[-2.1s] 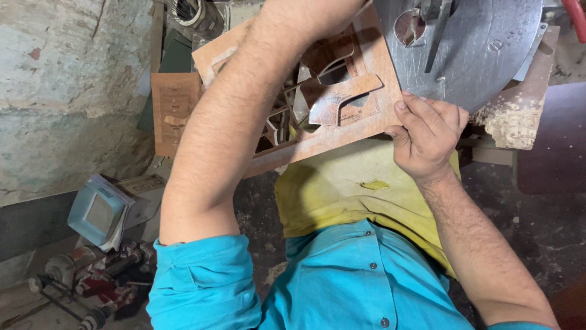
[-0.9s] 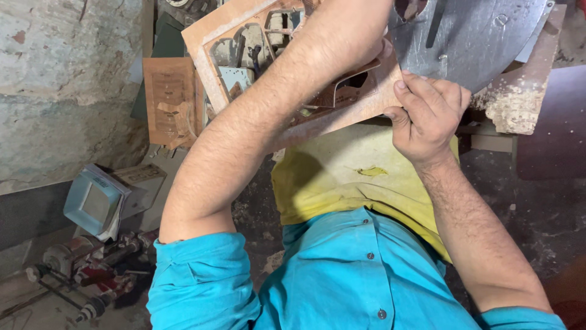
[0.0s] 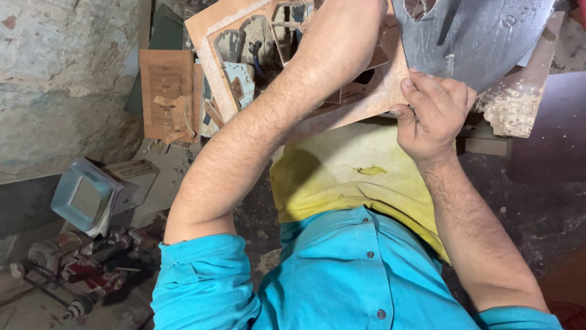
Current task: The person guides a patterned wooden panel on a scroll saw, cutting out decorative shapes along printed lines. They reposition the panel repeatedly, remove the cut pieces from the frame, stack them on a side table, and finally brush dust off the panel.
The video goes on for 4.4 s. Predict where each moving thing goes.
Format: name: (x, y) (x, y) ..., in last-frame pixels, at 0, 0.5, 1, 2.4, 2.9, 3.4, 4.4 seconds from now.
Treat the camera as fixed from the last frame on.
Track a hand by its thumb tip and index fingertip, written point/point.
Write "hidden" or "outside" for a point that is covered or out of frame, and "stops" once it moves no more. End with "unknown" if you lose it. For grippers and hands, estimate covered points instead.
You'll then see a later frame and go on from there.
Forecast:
cut-out wooden panel frame: (293, 48) (294, 49) (297, 52) (353, 63) (349, 61) (345, 60) (319, 40)
long rounded wooden piece: hidden hidden (214, 114) (223, 115) (218, 116) (207, 115) (213, 52)
left hand: (374, 30)/(371, 18) (365, 25)/(361, 23) (358, 26)/(349, 21) (242, 125)/(221, 133) (230, 126)/(231, 131) (221, 129)/(220, 127) (231, 74)/(194, 54)
right hand: (388, 104)/(404, 85) (390, 104)/(406, 85) (390, 105)/(407, 84) (441, 127)/(447, 121) unknown

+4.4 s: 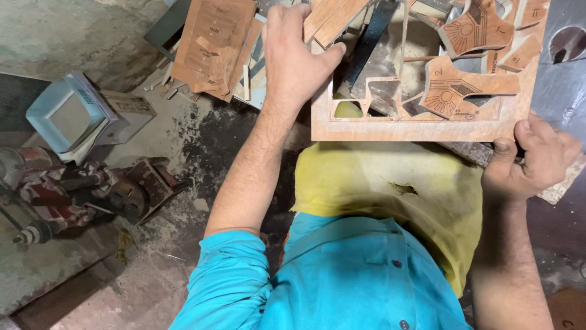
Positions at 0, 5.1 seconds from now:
left hand: (335, 46)/(310, 9) (269, 88)/(256, 87)

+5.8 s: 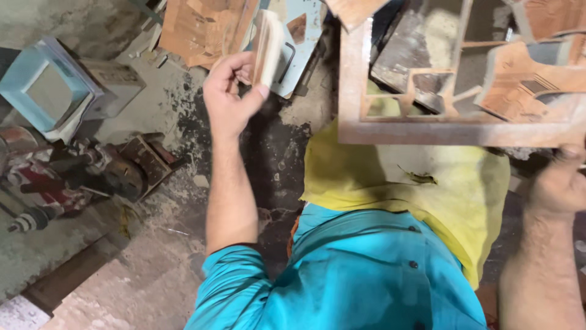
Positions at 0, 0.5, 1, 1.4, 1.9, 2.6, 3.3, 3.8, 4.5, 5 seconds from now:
cut-out wooden panel frame: (467, 50) (477, 53) (479, 60) (479, 62) (477, 62) (459, 57) (459, 63) (466, 60) stops
long rounded wooden piece: (353, 9) (345, 11) (345, 16) (342, 17) (342, 18) (345, 5) outside (342, 2) (339, 12) (341, 20)
short oblong wooden piece: (266, 50) (390, 114) (392, 118) (414, 116) (417, 110) (409, 99) (390, 118) (396, 110) (397, 103) (422, 112)
small printed wooden piece: (276, 47) (276, 47) (276, 47) (276, 47) (276, 47) (276, 47) (258, 46) (240, 44) (317, 130) (395, 117)
left hand: (262, 85)/(253, 56) (364, 143)/(362, 102) (376, 151)/(363, 117) (393, 147)/(389, 103) (394, 147)/(389, 100) (261, 66)/(246, 57) (278, 27)/(264, 33) (249, 65)/(224, 42) (369, 159)/(352, 118) (388, 134)/(395, 99)
right hand: (561, 146)/(570, 134) (567, 140)/outside (567, 138)/outside (561, 138)/(585, 123) (564, 139)/(585, 123) (563, 139)/(571, 123) (569, 138)/(578, 142) (556, 136)/(578, 133) (551, 140)/(571, 132) (554, 139)/(574, 129)

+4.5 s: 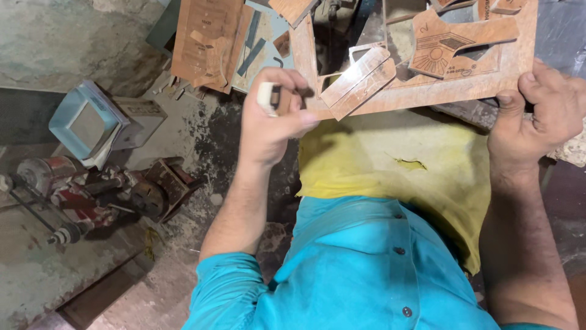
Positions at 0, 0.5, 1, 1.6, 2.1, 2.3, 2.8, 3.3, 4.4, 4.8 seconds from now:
cut-out wooden panel frame: (412, 32) (413, 32) (416, 41) (410, 44) (407, 47) (413, 50) (410, 37) (411, 31) (401, 14) (398, 24)
long rounded wooden piece: (293, 9) (295, 14) (291, 15) (287, 17) (283, 18) (287, 21) (298, 8) outside outside outside
short oblong wooden piece: (359, 82) (368, 77) (338, 107) (302, 85) (294, 89) (318, 101) (346, 99) (323, 116) (311, 97) (313, 98)
small printed wooden piece: (269, 97) (347, 87) (318, 102) (394, 95) (391, 96) (391, 95) (421, 94) (393, 111) (386, 98) (384, 93)
small pointed wooden piece: (283, 43) (283, 43) (283, 43) (283, 43) (283, 43) (283, 43) (283, 43) hidden (491, 73) (474, 70)
left hand: (315, 116)/(297, 83) (343, 102)/(341, 69) (308, 109)/(336, 80) (361, 104)/(390, 71) (387, 122)/(387, 49) (269, 50)/(242, 27) (268, 72)/(257, 64) (289, 27)/(276, 27) (476, 101)/(475, 37) (257, 41)/(251, 35)
right hand: (501, 91)/(521, 83) (500, 89)/(521, 79) (506, 91)/(519, 72) (500, 89)/(518, 82) (498, 92)/(515, 83) (501, 92)/(520, 86) (506, 103)/(500, 103) (512, 90)/(521, 84) (496, 88)/(516, 89) (500, 88)/(516, 90)

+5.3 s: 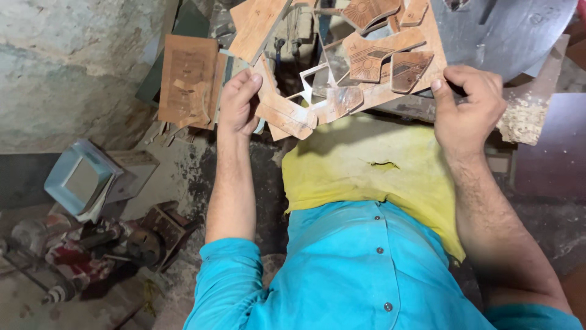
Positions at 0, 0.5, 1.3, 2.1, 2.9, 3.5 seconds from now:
cut-out wooden panel frame: (339, 41) (342, 107) (539, 200) (579, 179) (553, 173) (553, 173)
long rounded wooden piece: (259, 26) (261, 75) (520, 117) (564, 123) (550, 116) hidden
short oblong wooden piece: (287, 116) (278, 180) (436, 186) (560, 152) (545, 140) hidden
small printed wooden piece: (344, 101) (340, 180) (482, 240) (556, 197) (539, 181) hidden
small pointed wooden piece: (410, 70) (418, 164) (556, 295) outside (574, 197) hidden
left hand: (257, 77)/(265, 72) (254, 134)/(260, 129) (461, 136)/(459, 143) (365, 143)/(366, 143) (343, 149)/(342, 148) (320, 88)/(320, 87)
right hand: (440, 84)/(448, 80) (476, 140)/(453, 127) outside/(583, 286) outside/(583, 210) (565, 198)/(553, 196) (411, 181)/(424, 156)

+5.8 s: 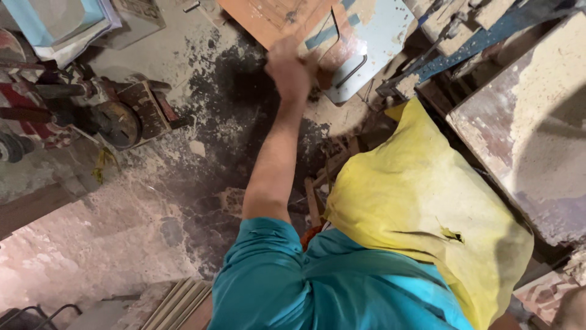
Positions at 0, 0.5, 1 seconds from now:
uncut printed wooden panel: (275, 16) (275, 13) outside
left hand: (319, 51)/(294, 36) (279, 24)/(270, 20) outside

